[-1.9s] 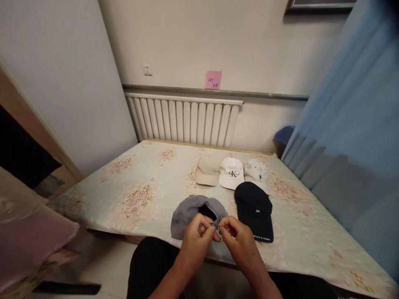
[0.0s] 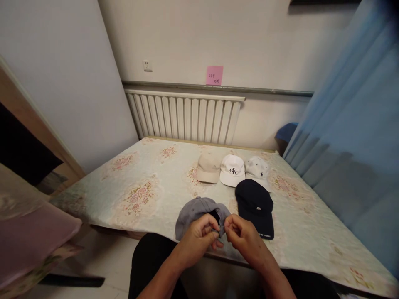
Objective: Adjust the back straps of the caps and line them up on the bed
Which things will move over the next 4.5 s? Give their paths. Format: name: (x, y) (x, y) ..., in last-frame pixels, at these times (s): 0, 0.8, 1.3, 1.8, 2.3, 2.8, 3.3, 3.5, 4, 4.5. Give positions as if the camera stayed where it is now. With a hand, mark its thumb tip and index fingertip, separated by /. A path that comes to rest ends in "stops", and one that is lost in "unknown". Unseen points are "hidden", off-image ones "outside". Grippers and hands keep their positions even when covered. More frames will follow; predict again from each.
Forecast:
left hand: (219, 235)/(218, 231) (218, 234)/(218, 229) (216, 228)/(215, 224) (209, 232)/(212, 230) (204, 230)/(209, 229) (211, 226)/(217, 220) (213, 221)/(214, 227) (213, 222)/(213, 228) (213, 222)/(213, 231) (208, 226)/(210, 230)
right hand: (225, 228)/(225, 231) (227, 221)/(230, 228) (223, 229)/(218, 230) (226, 215)/(226, 217) (227, 213)/(229, 219) (227, 210)/(224, 212) (222, 220)/(221, 220) (222, 222)/(220, 224) (221, 219)/(225, 230) (224, 221)/(229, 231)

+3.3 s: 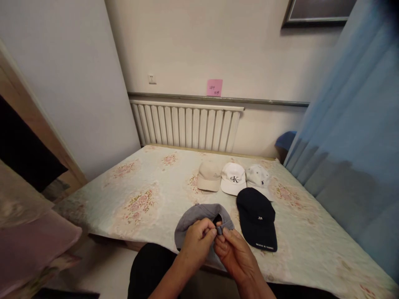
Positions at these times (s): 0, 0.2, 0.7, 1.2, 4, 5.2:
gray baseball cap: (203, 221) (205, 222) (205, 222) (205, 223) (211, 232) (207, 223)
right hand: (223, 229)/(223, 230) (223, 231)/(222, 233) (222, 229)/(226, 240) (225, 230)/(230, 241) (222, 216)/(218, 211) (218, 209)/(218, 209)

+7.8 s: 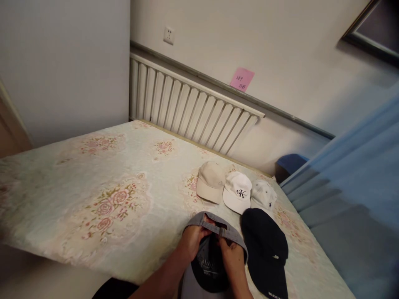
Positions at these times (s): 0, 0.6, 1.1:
right hand: (220, 232)/(219, 228) (215, 232)/(214, 222) (231, 222)/(227, 220)

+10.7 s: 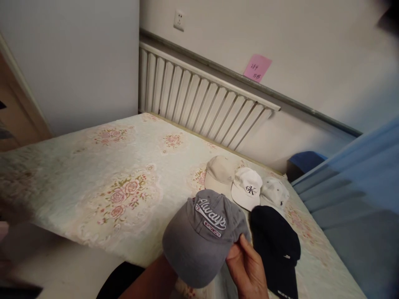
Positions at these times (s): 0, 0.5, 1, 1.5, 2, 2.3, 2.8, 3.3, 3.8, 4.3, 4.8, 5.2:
gray baseball cap: (206, 233) (203, 235) (226, 243) (231, 246) (227, 242) (225, 233) (228, 224) (225, 224) (228, 229) (229, 232) stops
right hand: (239, 231)/(236, 222) (238, 235)/(238, 228) (259, 240)/(257, 229) (266, 238)/(261, 232) (250, 233)/(250, 217) (245, 217)/(245, 202) (241, 207)/(241, 195) (243, 213)/(242, 211) (246, 241)/(245, 235) (247, 242)/(247, 238) (249, 223)/(243, 225) (244, 225)/(244, 222)

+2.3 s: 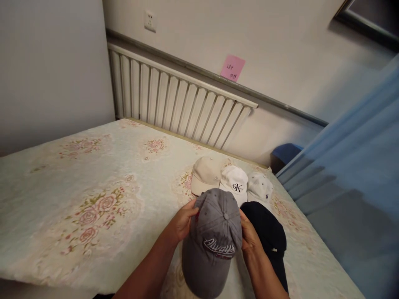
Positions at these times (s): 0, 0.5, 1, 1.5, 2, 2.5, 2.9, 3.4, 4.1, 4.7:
gray baseball cap: (213, 239) (216, 228) (214, 228) (216, 233) (218, 237) (217, 238) (217, 238) (215, 237) (218, 236) (219, 238)
left hand: (202, 210)/(206, 197) (204, 208)/(206, 195) (202, 211)/(202, 202) (205, 215)/(206, 206) (203, 214)/(204, 207) (207, 216)/(208, 208) (201, 210)/(204, 205) (194, 219)/(192, 214) (203, 274)/(198, 238) (205, 281)/(202, 239)
right hand: (230, 219)/(230, 203) (228, 208)/(227, 195) (230, 214)/(230, 211) (235, 243)/(234, 236) (236, 243)/(236, 240) (236, 224)/(232, 226) (232, 226)/(232, 223) (242, 249)/(241, 245) (245, 269)/(239, 255) (245, 271)/(239, 256)

